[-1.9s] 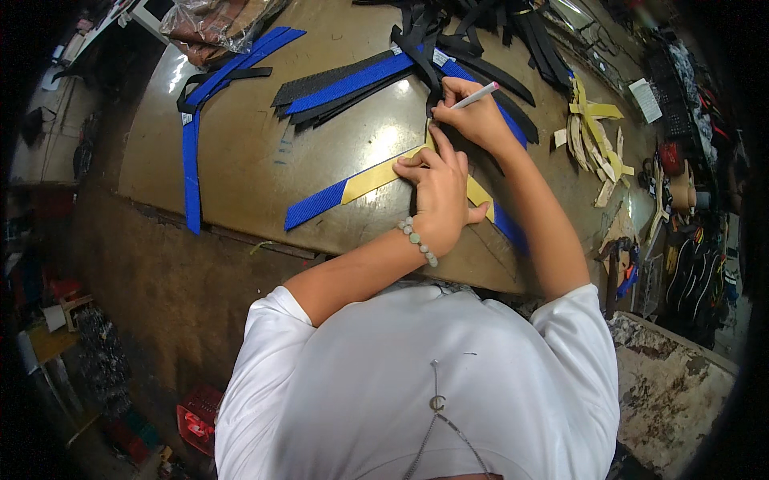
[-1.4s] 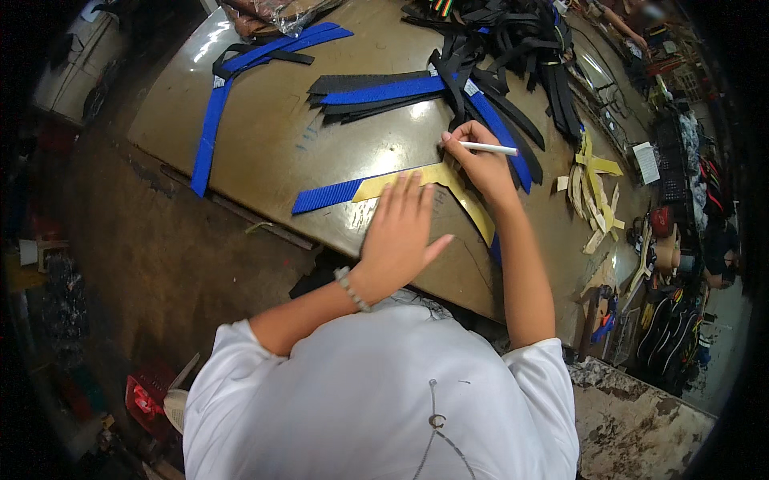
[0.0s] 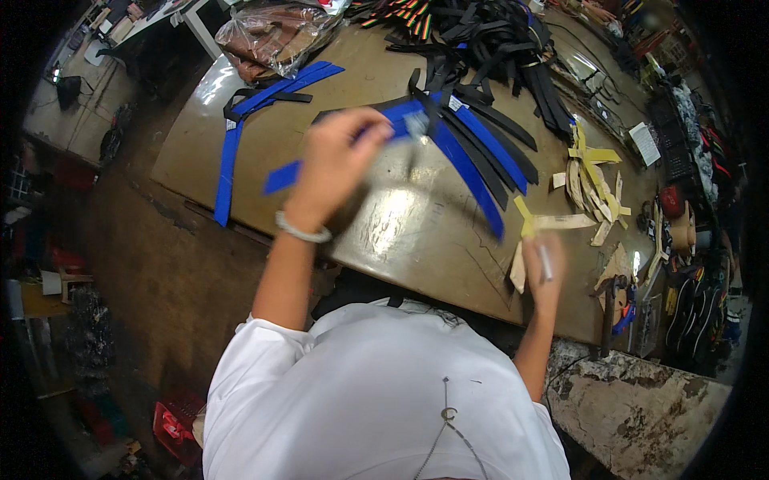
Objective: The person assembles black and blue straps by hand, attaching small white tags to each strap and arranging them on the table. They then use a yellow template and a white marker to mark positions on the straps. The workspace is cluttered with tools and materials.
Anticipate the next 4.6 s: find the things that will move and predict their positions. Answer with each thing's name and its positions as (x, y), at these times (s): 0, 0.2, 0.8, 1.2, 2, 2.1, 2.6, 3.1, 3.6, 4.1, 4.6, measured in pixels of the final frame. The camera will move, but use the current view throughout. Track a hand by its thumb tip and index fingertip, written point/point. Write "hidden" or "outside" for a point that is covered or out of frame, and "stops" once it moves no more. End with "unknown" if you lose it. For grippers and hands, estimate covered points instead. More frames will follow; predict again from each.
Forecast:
white marker pen: (546, 262) (572, 261) (530, 258) (462, 270) (417, 206) (405, 194) (452, 244) (518, 262) (530, 270) (528, 280) (502, 250)
yellow Y-shaped template: (530, 223) (529, 220) (501, 238) (437, 245) (382, 187) (375, 182) (433, 207) (448, 227) (427, 208) (467, 236) (483, 215)
blue Y-shaped strap: (411, 121) (236, 103) (231, 126) stops
blue Y-shaped strap: (445, 102) (445, 102) (434, 98) (441, 112) (413, 176) (406, 174) (440, 216) (470, 218) (443, 201) (483, 229) (492, 211)
black Y-shaped strap: hidden hidden hidden hidden hidden hidden hidden hidden (438, 120) (438, 120) (426, 143)
left hand: (377, 137)/(372, 127) (225, 117)/(219, 115) (416, 112)/(421, 80) (424, 127)/(434, 103) (359, 190)/(379, 172) (351, 191)/(369, 172) (435, 206)/(431, 172) (475, 202)/(465, 177) (441, 186)/(441, 175) (480, 207)/(480, 197) (444, 176)/(445, 158)
right hand: (531, 236)/(535, 249) (554, 231)/(553, 245) (514, 259)/(522, 253) (456, 262)/(457, 256) (415, 213)/(415, 198) (405, 202)/(402, 186) (438, 244)/(443, 237) (488, 253)/(515, 250) (511, 259)/(530, 265) (509, 267)/(524, 263) (497, 248)/(502, 242)

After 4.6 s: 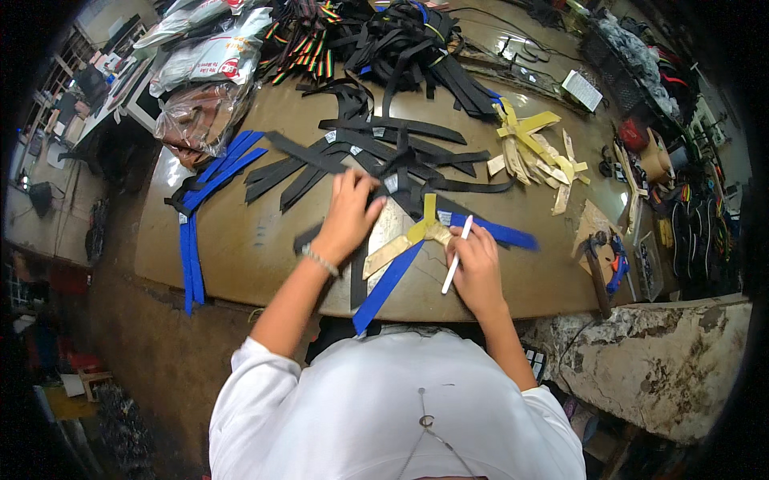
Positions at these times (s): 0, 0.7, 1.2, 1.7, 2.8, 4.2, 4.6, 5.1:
white marker pen: (457, 254) (445, 255) (439, 260) (437, 258) (502, 283) (437, 195) (432, 195) (423, 201)
yellow Y-shaped template: (429, 227) (414, 225) (408, 230) stops
blue Y-shaped strap: (436, 220) (416, 221) (410, 222) stops
black Y-shaped strap: (354, 178) (331, 127) stops
bunch of tagged black straps: (373, 154) (360, 129) stops
left hand: (380, 202)/(376, 186) (394, 252)/(391, 226) (374, 174)/(370, 155) (386, 253)/(391, 237) (455, 274)/(410, 215) (421, 258)/(408, 220) (368, 267)/(370, 245) (417, 297)/(377, 249)
right hand: (452, 254)/(453, 247) (445, 255)/(443, 247) (436, 261)/(438, 255) (435, 257)/(434, 244) (480, 277)/(494, 286) (403, 192)/(405, 190) (404, 189)/(401, 189) (379, 190)/(388, 187)

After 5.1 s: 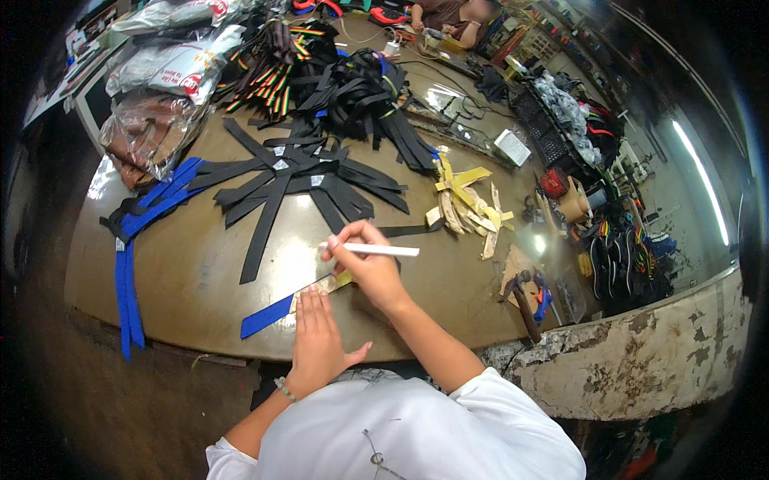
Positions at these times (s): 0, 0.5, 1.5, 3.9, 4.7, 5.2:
white marker pen: (375, 250) (332, 270) (417, 302) hidden hidden (463, 296)
yellow Y-shaped template: (348, 275) (348, 275) (387, 257) (437, 263) stops
blue Y-shaped strap: (348, 271) (348, 271) (370, 279) (135, 216) stops
left hand: (362, 339)/(322, 294) (362, 335)/(326, 300) (337, 295)/(331, 277) unknown
right hand: (334, 238)/(341, 235) (296, 277)/(316, 281) (413, 292)/(411, 283) unknown

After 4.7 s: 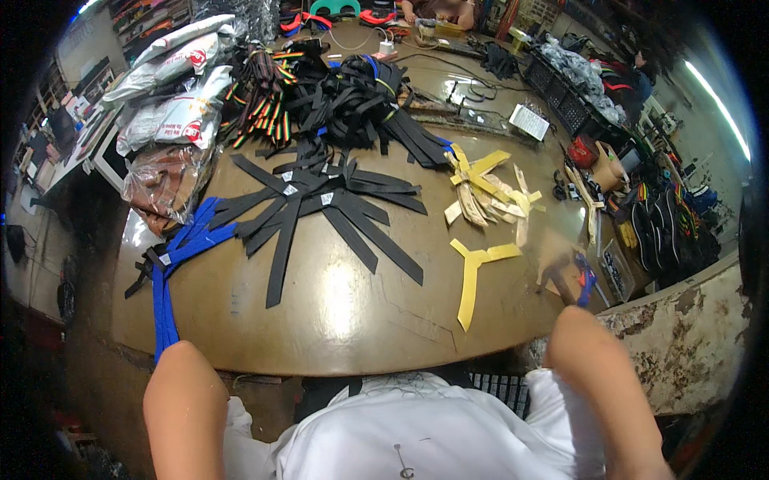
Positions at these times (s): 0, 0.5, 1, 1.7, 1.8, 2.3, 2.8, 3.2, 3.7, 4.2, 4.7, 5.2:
white marker pen: hidden (498, 290) (484, 289) (549, 278) (554, 278) (375, 314) (388, 313) (383, 315) (379, 310) (447, 306) (438, 305) (354, 232)
yellow Y-shaped template: (472, 258) (476, 258) (454, 281) (520, 243) (518, 235) (339, 290) (348, 285) (342, 286) (338, 285) stops
black Y-shaped strap: (292, 192) (291, 192) (286, 163) (325, 281) (322, 280) (328, 282) stops

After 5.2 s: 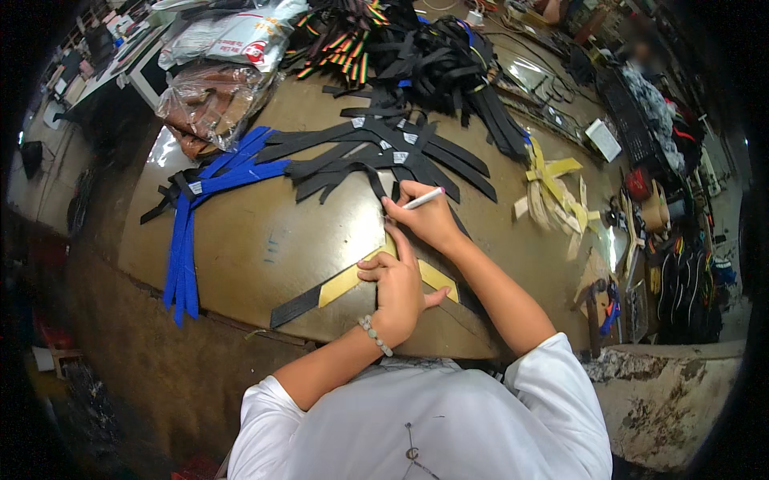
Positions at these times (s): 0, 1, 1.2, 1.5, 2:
white marker pen: (421, 200) (434, 193) (416, 212) (412, 210) (331, 308)
left hand: (437, 293)/(387, 232) (440, 286)/(385, 240) (434, 286)/(390, 245) (392, 317)/(360, 281) (391, 321)/(374, 288)
right hand: (384, 204)/(406, 210) (388, 193)/(404, 203) (375, 214)/(400, 222) (365, 213)/(390, 227) (322, 296)/(326, 294)

